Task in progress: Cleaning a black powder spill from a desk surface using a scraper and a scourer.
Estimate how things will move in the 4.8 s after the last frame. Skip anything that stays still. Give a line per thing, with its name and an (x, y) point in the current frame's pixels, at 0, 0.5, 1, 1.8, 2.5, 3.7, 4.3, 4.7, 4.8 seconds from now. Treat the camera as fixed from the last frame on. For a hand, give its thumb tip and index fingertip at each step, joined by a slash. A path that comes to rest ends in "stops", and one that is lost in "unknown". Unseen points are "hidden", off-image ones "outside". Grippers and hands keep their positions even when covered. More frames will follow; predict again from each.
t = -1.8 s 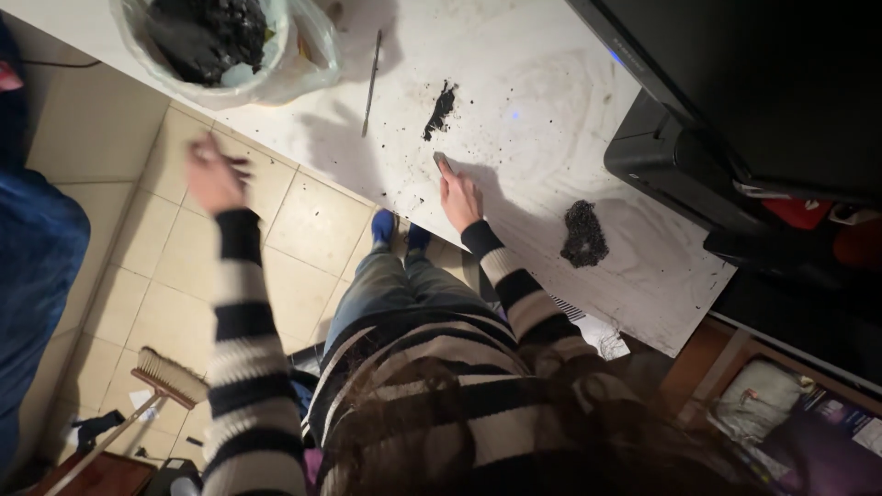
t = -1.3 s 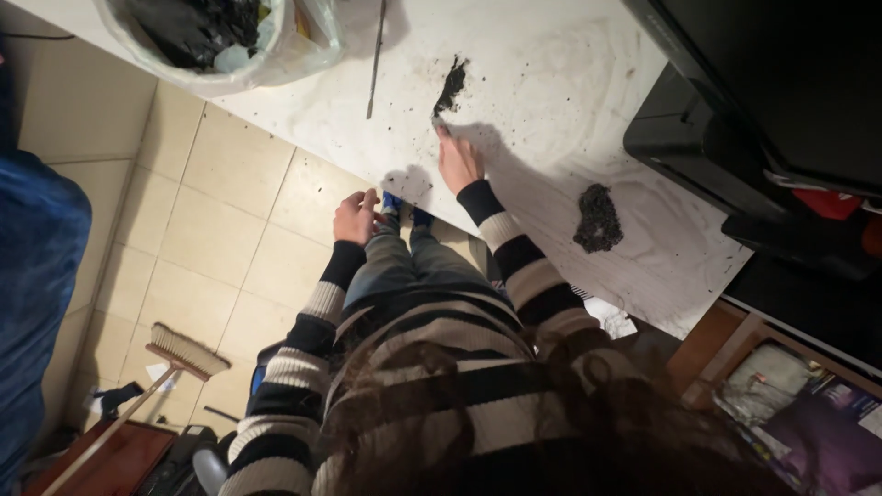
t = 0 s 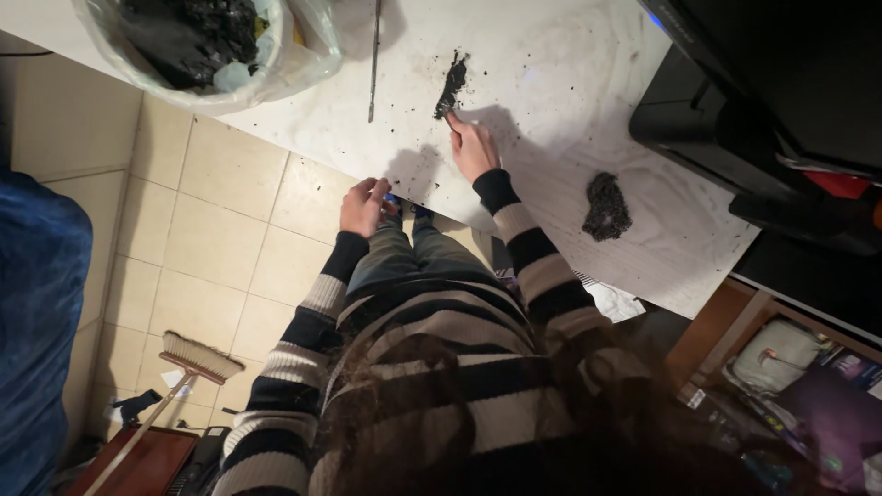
flat metal scraper blade: (453, 121) (448, 77) (454, 123) (432, 118) (438, 138) (400, 179) (413, 169) (440, 190) (461, 192)
steel wool scourer: (605, 207) (605, 207) (605, 207) (605, 207) (605, 207) (496, 147) (590, 204) (696, 223) (692, 224)
left hand: (383, 182)/(389, 191) (386, 181)/(390, 188) (439, 150)/(441, 156) (427, 115)/(447, 115) (436, 118)/(443, 126) (406, 157)/(415, 171) (426, 155)/(428, 170) (455, 176)/(451, 192) (475, 179)/(469, 196)
right hand: (454, 131)/(447, 113) (447, 94)/(447, 70) (459, 144)/(454, 118) (442, 144)/(432, 104) (499, 157)/(524, 126) (496, 159)/(502, 133) (571, 198)/(595, 184) (679, 222)/(705, 217) (678, 224)/(701, 217)

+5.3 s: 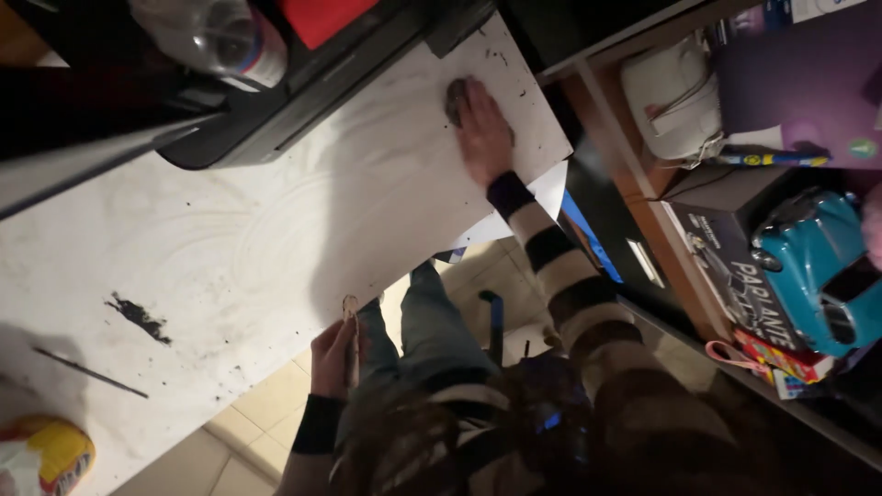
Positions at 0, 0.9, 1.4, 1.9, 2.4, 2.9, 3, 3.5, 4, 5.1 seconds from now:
flat metal scraper blade: (351, 340) (349, 336) (326, 388) (266, 437) (193, 480) (171, 490) (177, 495) (177, 490) outside outside
steel wool scourer: (471, 110) (393, 164) (256, 195) (215, 234) (82, 340) (28, 364) outside (48, 387) (8, 389) (52, 359)
left hand: (350, 318)/(364, 325) (351, 318)/(367, 323) (328, 359)/(352, 361) (273, 400)/(300, 395) (210, 442)/(238, 436) (197, 448)/(222, 443) (199, 447)/(225, 443) (202, 450)/(226, 444) (201, 456)/(225, 452) (182, 453)/(200, 446)
right hand: (470, 97)/(468, 68) (389, 170)/(389, 148) (288, 203)/(263, 186) (259, 227)/(230, 197) (179, 295)/(122, 282) (143, 311)/(94, 288) (134, 311)/(82, 288) (160, 317)/(111, 294) (152, 301)/(101, 292) (164, 298)/(135, 280)

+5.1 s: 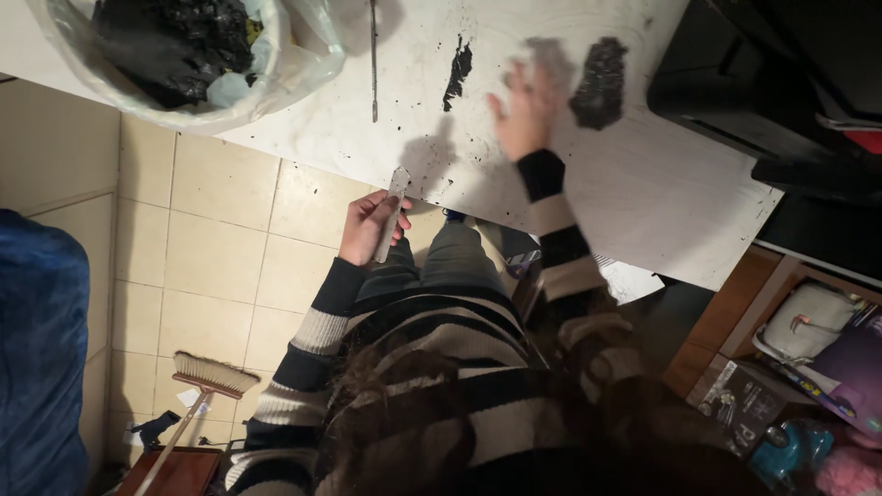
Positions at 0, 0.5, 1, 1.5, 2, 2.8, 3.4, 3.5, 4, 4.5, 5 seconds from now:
flat metal scraper blade: (390, 216) (373, 191) (359, 145) (389, 154) (399, 124) (375, 122) stops
thin metal spatula tool: (373, 58) (390, 32) (394, 63) (467, 136) (461, 146) (464, 130) (459, 132) (460, 142) (465, 139) (465, 135) (468, 125)
left hand: (393, 197)/(409, 207) (372, 182)/(390, 190) (361, 129)/(377, 142) (392, 148)/(395, 169) (400, 122)/(390, 128) (459, 134)/(455, 150) (457, 121)/(468, 147) (458, 120)/(465, 146) (462, 122)/(468, 147) (463, 112)/(468, 136) (462, 103)/(472, 129)
right hand: (490, 90)/(510, 62) (382, 59)/(390, 45) (398, 75)/(406, 63) (470, 160)/(467, 134) (460, 174)/(461, 135) (458, 167)/(468, 128) (461, 167)/(463, 146) (457, 169)/(462, 144) (460, 168)/(463, 144) (461, 165)/(463, 158) (473, 144)/(467, 130)

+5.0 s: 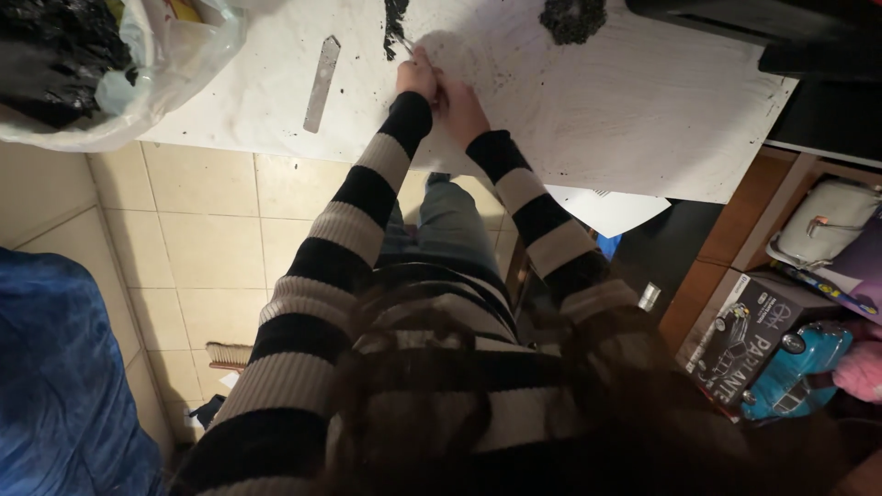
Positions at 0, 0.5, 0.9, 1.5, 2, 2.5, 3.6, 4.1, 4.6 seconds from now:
thin metal spatula tool: (430, 69) (437, 62) (433, 72) (410, 77) (402, 63) (414, 65) (418, 60) (410, 62) (404, 70)
steel wool scourer: (572, 15) (572, 15) (572, 15) (572, 15) (572, 15) (496, 57) (439, 107) (450, 104) (450, 60)
left hand: (421, 43)/(438, 72) (435, 52)/(460, 70) (435, 64)/(452, 76) (434, 94)/(430, 92) (438, 57)/(430, 72) (439, 45)/(427, 62) (440, 48)/(452, 26) (445, 55)/(439, 64) (436, 44)/(428, 66)
right hand: (438, 92)/(429, 76) (446, 99)/(446, 61) (451, 100)/(452, 90) (429, 96)/(434, 97) (434, 69)/(438, 72) (493, 35)/outside (455, 27)/(450, 40) (467, 24)/(467, 35) outside

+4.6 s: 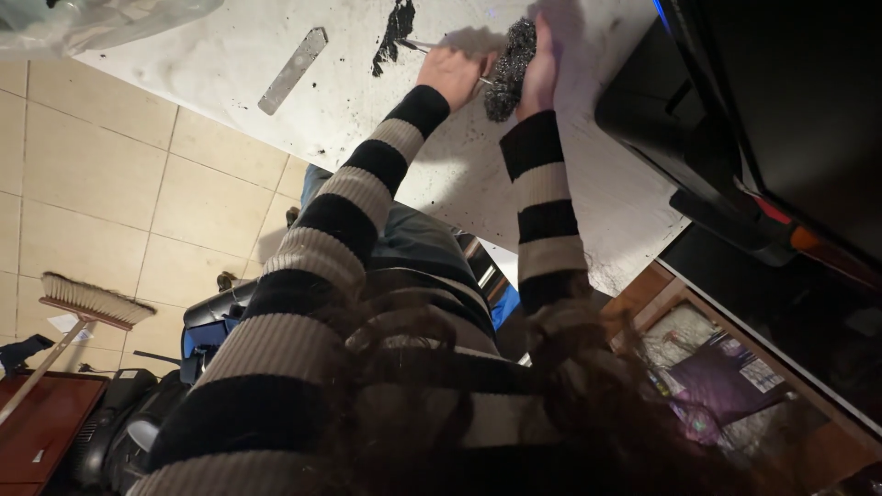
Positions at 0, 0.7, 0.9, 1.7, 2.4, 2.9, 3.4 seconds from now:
thin metal spatula tool: (452, 65) (463, 66) (465, 65) (464, 56) (474, 55) (402, 43) (418, 85)
steel wool scourer: (510, 72) (538, 123) (516, 115) (509, 106) (506, 106) (431, 110) (565, 112)
left hand: (491, 58)/(471, 73) (489, 54)/(471, 64) (486, 57)/(470, 64) (501, 49)/(485, 60) (496, 61)/(482, 67) (434, 61)/(428, 64) (435, 81)/(434, 87)
right hand: (548, 18)/(526, 29) (552, 76)/(551, 76) (525, 67)/(527, 68) (525, 41)/(521, 46) (522, 43)/(520, 63) (457, 57)/(455, 68) (577, 66)/(582, 66)

